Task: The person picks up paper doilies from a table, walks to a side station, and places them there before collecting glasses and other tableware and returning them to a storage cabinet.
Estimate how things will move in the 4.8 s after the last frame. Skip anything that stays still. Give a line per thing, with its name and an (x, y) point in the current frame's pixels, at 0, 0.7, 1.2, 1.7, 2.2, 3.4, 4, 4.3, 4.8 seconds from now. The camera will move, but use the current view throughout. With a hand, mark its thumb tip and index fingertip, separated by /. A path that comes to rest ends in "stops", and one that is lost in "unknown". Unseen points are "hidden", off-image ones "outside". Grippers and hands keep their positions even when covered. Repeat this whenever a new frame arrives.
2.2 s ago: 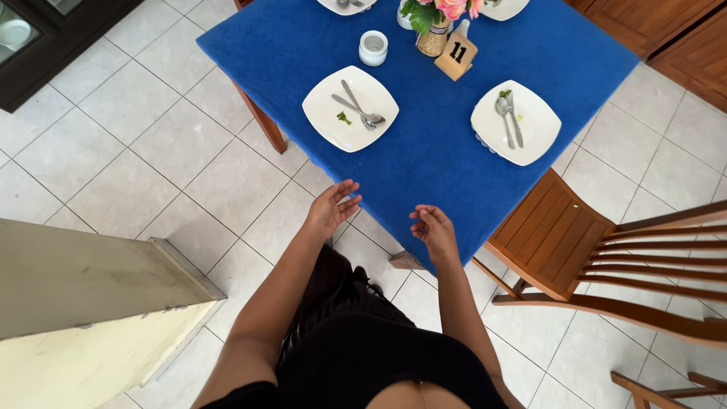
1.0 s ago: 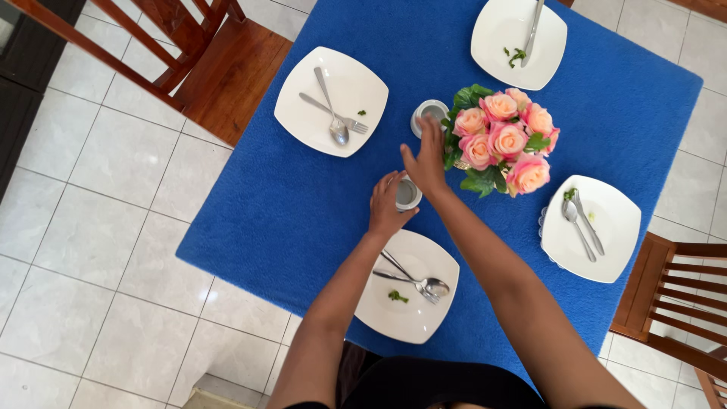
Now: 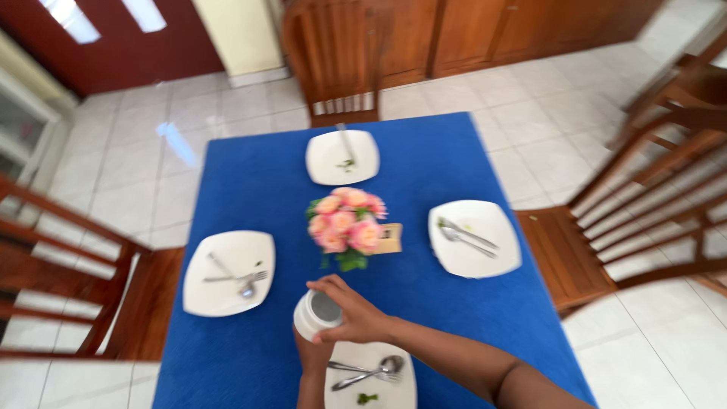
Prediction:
small white ceramic cup: (437, 342) outside outside outside outside (648, 30) outside outside outside
small white ceramic cup: (318, 315) outside outside outside outside (692, 19) outside outside outside
left hand: (344, 323)/(322, 297) outside/(691, 398) outside outside outside (664, 31)/(640, 23) outside outside outside
right hand: (318, 342)/(309, 283) outside outside outside outside (691, 24)/(679, 13) outside outside outside

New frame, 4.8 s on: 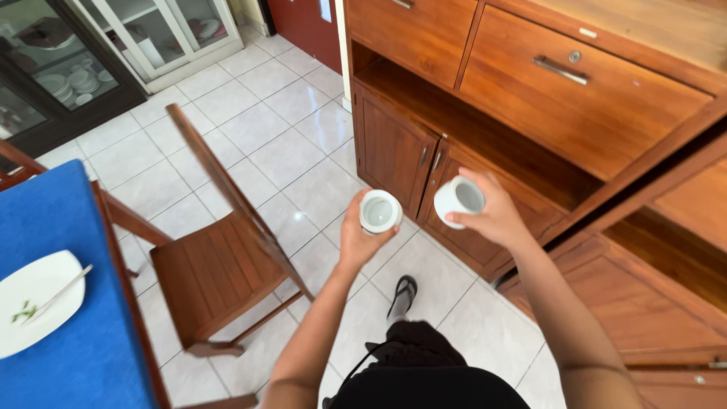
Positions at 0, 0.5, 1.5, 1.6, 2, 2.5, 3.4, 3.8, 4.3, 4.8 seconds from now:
small white ceramic cup: (379, 211) (399, 1) outside outside outside outside outside hidden hidden hidden
small white ceramic cup: (459, 201) outside outside outside outside outside outside hidden hidden hidden
left hand: (397, 228)/(370, 194) (413, 15)/outside outside outside outside outside outside (332, 49)/(315, 47) (267, 229)/(257, 233) outside
right hand: (447, 218)/(459, 172) outside outside outside outside outside outside outside (312, 174)/(298, 175) (211, 332)/(203, 339)

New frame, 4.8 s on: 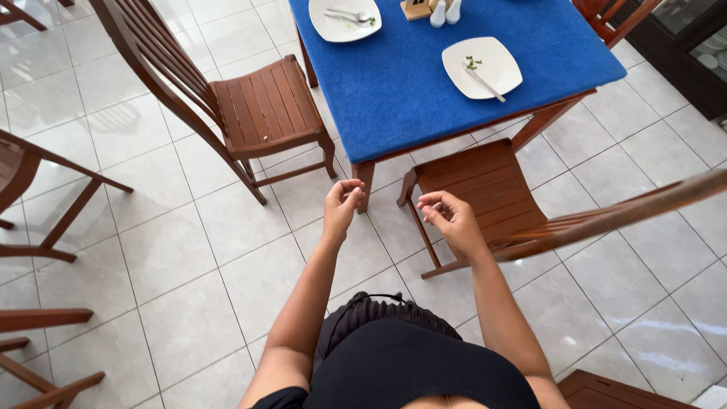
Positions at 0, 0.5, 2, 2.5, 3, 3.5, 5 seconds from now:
white ceramic shaker: (438, 14) (438, 14) (439, 10) (386, 46) (384, 80) (450, 127) outside
white ceramic shaker: (453, 11) (453, 11) (453, 23) (446, 47) (449, 98) (474, 161) outside
left hand: (358, 189)/(360, 185) (347, 155)/(349, 151) (442, 24)/(435, 10) (394, 61)/(386, 55) (391, 96)/(389, 84) (441, 148)/(455, 137) outside
right hand: (425, 209)/(420, 201) (430, 106)/(427, 105) (446, 25)/(453, 14) (439, 45)/(443, 45) (439, 98)/(449, 93) (461, 162)/(475, 156) outside

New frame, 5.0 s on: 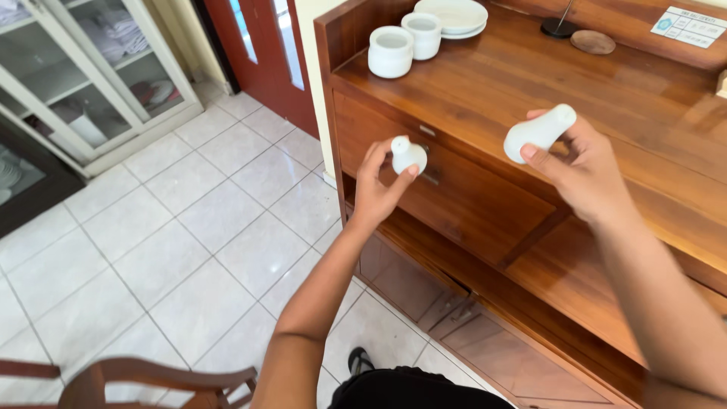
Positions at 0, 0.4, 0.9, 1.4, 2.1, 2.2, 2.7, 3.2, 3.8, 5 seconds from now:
white ceramic shaker: (408, 156) (415, 84) (427, 67) (428, 59) (421, 57) (422, 57) (421, 66) hidden hidden hidden
white ceramic shaker: (538, 133) (480, 79) (447, 53) (443, 52) (435, 51) (436, 49) (436, 58) hidden hidden hidden
left hand: (415, 166)/(404, 140) (426, 97)/(413, 76) (436, 82)/(416, 64) (433, 82)/(407, 68) (418, 82)/(405, 77) (416, 82)/(407, 82) (411, 106)/(411, 100) (312, 298)/(309, 286) outside outside
right hand: (524, 149)/(529, 117) (471, 90)/(478, 71) (439, 62)/(446, 47) (438, 67)/(448, 43) (434, 72)/(442, 46) (435, 73)/(444, 46) (440, 74)/(434, 47) (358, 162)/(350, 159) outside outside

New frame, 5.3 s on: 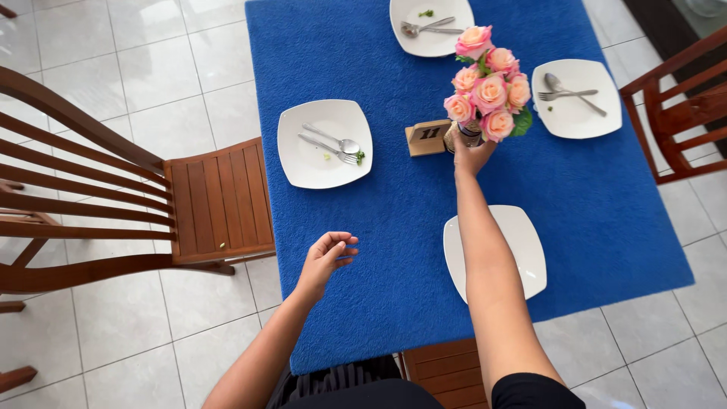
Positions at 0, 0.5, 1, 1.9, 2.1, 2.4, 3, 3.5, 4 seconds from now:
woven vase of pink roses: (477, 114) (475, 121) (503, 145) (291, 202) (268, 196) (263, 207) (277, 212) (326, 221) (346, 319)
wooden number 11 table sign: (428, 136) (428, 136) (428, 136) (428, 136) (424, 135) (424, 130) (407, 165) (443, 263) outside
left hand: (343, 242)/(351, 238) (348, 241)/(356, 237) (368, 248)/(375, 241) (296, 219)/(285, 200) (278, 214)/(263, 194) (276, 222)/(260, 202) (289, 235)/(273, 217) (324, 253)/(320, 231) (331, 372)/(336, 354)
right hand: (452, 126)/(493, 120) (460, 127)/(486, 123) (487, 161)/(521, 151) (394, 156)/(434, 144) (393, 141)/(450, 126) (390, 131)/(450, 117) (385, 166)/(434, 150) (408, 272)/(476, 262) outside

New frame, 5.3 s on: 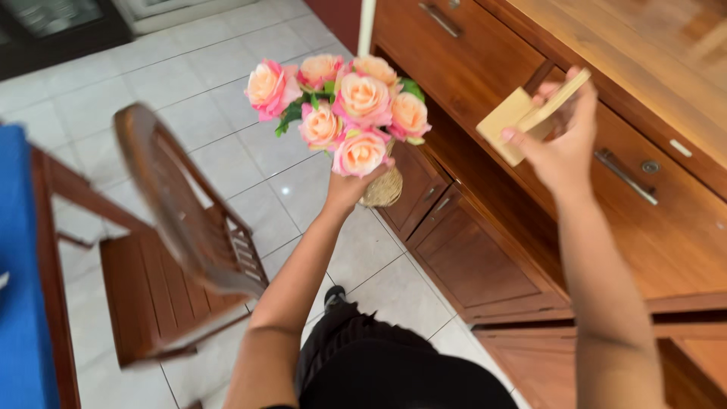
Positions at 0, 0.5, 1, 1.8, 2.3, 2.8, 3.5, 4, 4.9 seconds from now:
woven vase of pink roses: (369, 148) outside outside outside outside outside outside outside hidden
wooden number 11 table sign: (532, 116) (651, 7) outside outside outside outside outside stops
left hand: (389, 165)/(372, 143) outside outside outside outside (689, 2)/outside (667, 21)/outside (613, 36)/(618, 11) outside
right hand: (505, 131)/(570, 74) (621, 19)/outside outside (726, 32)/outside outside outside outside (639, 79)/(682, 75) outside

